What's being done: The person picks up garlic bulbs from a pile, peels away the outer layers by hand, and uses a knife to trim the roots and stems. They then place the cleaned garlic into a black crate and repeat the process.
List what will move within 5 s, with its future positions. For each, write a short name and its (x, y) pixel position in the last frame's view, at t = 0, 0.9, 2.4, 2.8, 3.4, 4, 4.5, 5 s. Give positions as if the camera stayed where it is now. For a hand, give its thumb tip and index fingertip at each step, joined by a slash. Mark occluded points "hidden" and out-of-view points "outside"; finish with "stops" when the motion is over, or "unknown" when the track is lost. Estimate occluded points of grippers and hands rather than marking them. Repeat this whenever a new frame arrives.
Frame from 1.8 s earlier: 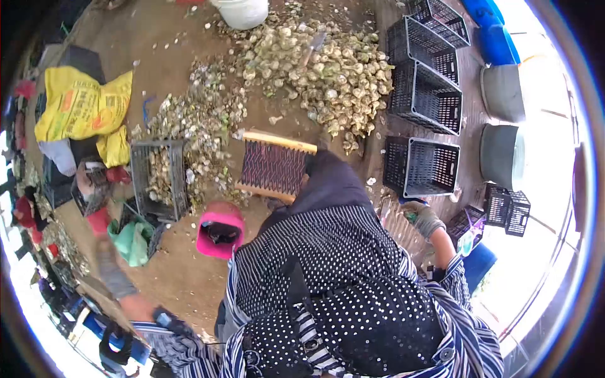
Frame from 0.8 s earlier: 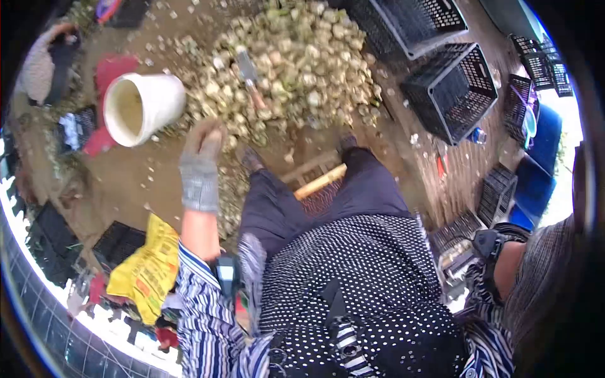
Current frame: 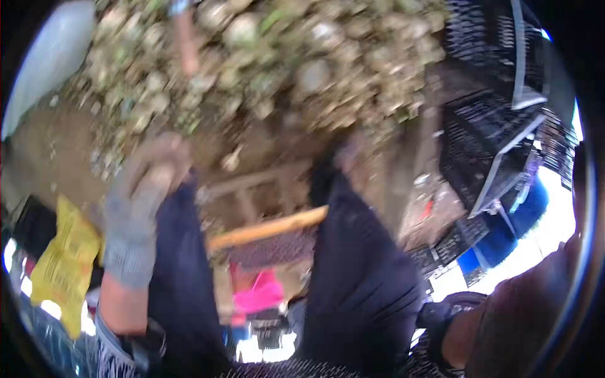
garlic bulb with green stem: hidden hidden hidden hidden hidden hidden (203, 241) (196, 223)
left hand: (164, 168)/(170, 144) (63, 51)/(86, 28) (206, 204)/(210, 158) (255, 283)/(266, 241) (76, 247)/(90, 207) (54, 249)/(50, 199) (197, 242)/(215, 200) (185, 212)/(212, 163)
right hand: (499, 313)/(540, 249) (433, 84)/(438, 52) unknown

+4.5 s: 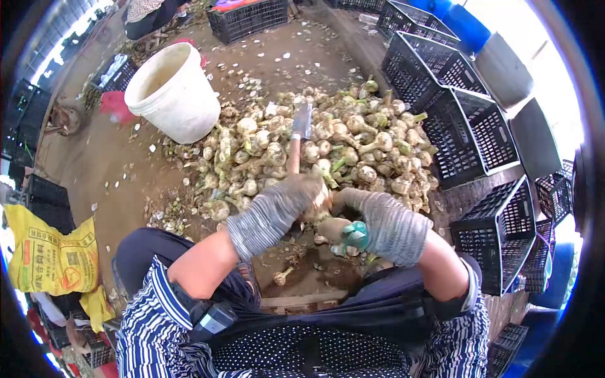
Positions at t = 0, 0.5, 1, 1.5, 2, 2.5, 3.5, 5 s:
garlic bulb with green stem: (318, 201) (305, 209) (282, 202) (265, 195) (276, 203) (262, 208) (269, 193) (229, 181)
left hand: (321, 190)/(325, 192) (299, 204)/(314, 200) (274, 203)/(290, 181) (262, 208)/(269, 197) (285, 228)/(279, 190) (255, 214)/(262, 184) (254, 176)/(271, 170) (207, 158)/(227, 169)
right hand: (324, 232)/(334, 220) (329, 217)/(325, 222) (290, 218)/(286, 223) (291, 213)/(290, 196) (298, 202)/(295, 196) (305, 200)/(307, 197) (289, 213)/(285, 200) (279, 274)/(272, 260)

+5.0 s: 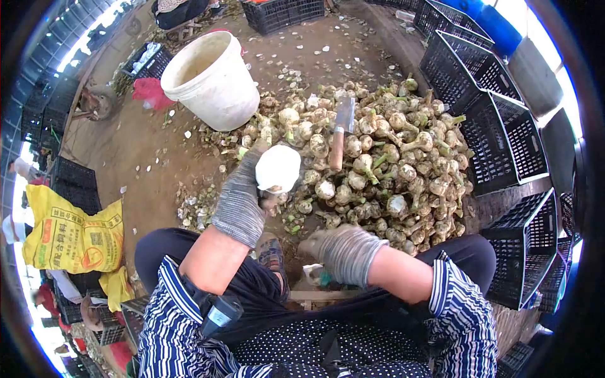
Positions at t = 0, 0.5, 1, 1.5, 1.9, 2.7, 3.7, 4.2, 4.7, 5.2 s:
garlic bulb with green stem: (278, 169) (275, 181) (229, 165) (250, 196) (261, 231) (267, 225) (301, 238) (324, 241) (322, 256) (283, 238)
garlic bulb with green stem: hidden hidden hidden hidden (289, 200) (297, 182) (329, 197) (339, 209) (355, 206) (313, 182)
left hand: (256, 144)/(275, 156) (256, 154)/(269, 170) (204, 145)/(227, 140) (243, 160)/(250, 159) (284, 197)/(296, 181) (281, 182)/(308, 181) (334, 212)/(331, 191) (334, 223)/(356, 176) (362, 235)/(356, 190) (273, 176)/(315, 151)
right hand: (318, 268)/(312, 253) (302, 217)/(292, 203) (330, 191)/(325, 180) (316, 189)/(323, 173) (289, 226)/(269, 179) (307, 197)/(319, 207) (351, 218)/(355, 198) (355, 191)/(352, 193) (375, 199)/(371, 185) (353, 249)/(345, 232)

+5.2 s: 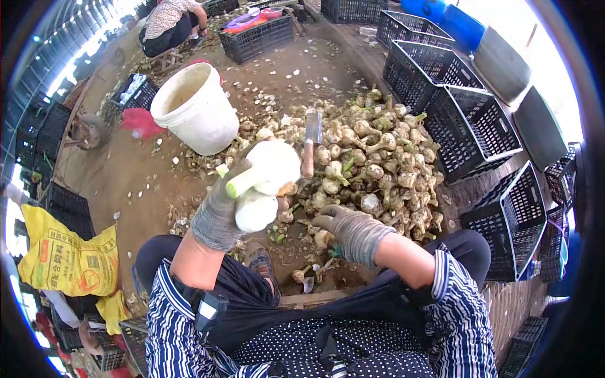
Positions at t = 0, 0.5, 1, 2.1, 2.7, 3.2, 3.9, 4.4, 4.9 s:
garlic bulb with green stem: (255, 211) (275, 219) (266, 219) (253, 215) (289, 203) (355, 187) (288, 184) (284, 189) (306, 161)
garlic bulb with green stem: (273, 166) (300, 183) (287, 182) (263, 173) (291, 155) (371, 152) (288, 154) (282, 159) (310, 129)
left hand: (242, 160)/(275, 147) (281, 174)/(297, 160) (263, 167)/(289, 164) (239, 159)/(277, 166) (264, 147)/(283, 140) (273, 145)/(274, 126) (193, 168)/(199, 148) (208, 164)/(211, 151) (218, 166)/(229, 161)
right hand: (325, 236)/(317, 222) (326, 207)/(314, 189) (314, 205)/(310, 183) (313, 253)/(304, 242) (297, 182)/(286, 170) (394, 142)/(357, 144) (297, 142)/(283, 152) (288, 148)/(277, 158) (314, 124)/(299, 130)

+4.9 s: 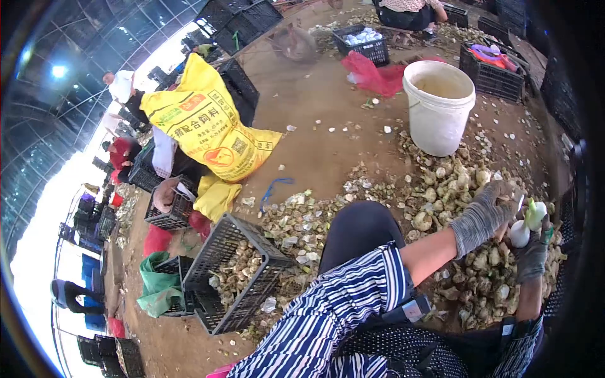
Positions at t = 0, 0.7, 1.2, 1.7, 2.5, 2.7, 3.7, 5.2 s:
garlic bulb with green stem: (519, 233) (544, 269) hidden hidden hidden hidden hidden hidden
garlic bulb with green stem: (536, 215) (560, 256) hidden hidden hidden hidden hidden hidden
garlic bulb with thick green stem: hidden hidden hidden hidden hidden hidden (526, 273) (510, 258)
left hand: (516, 204)/(513, 202) (533, 217)/(532, 213) (551, 238)/(546, 234) (537, 224)/(530, 219) (539, 236)/(533, 234) (532, 229)/(525, 226) (542, 248)/(532, 261) (512, 263)/(511, 246)

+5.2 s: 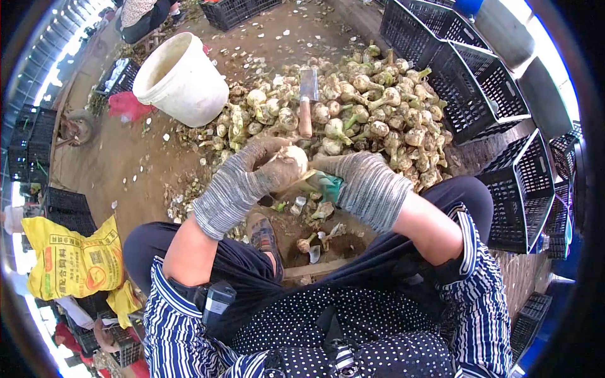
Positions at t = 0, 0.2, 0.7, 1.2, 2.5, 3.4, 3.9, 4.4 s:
garlic bulb with thick green stem: (289, 163) (293, 180) (277, 178) (268, 184) (279, 190) (275, 174) (282, 167) (278, 169)
left hand: (289, 170)/(287, 146) (289, 186)/(295, 162) (264, 160)/(287, 161) (248, 160)/(287, 172) (278, 184)/(289, 174) (269, 177)/(283, 147) (294, 197)/(284, 154) (300, 199)/(280, 136)
right hand: (316, 183)/(313, 173) (318, 188)/(320, 191) (308, 185)/(314, 181) (298, 199)/(296, 194) (287, 213)/(291, 200) (295, 200)/(293, 199) (318, 175)/(310, 161) (310, 186)/(308, 167)

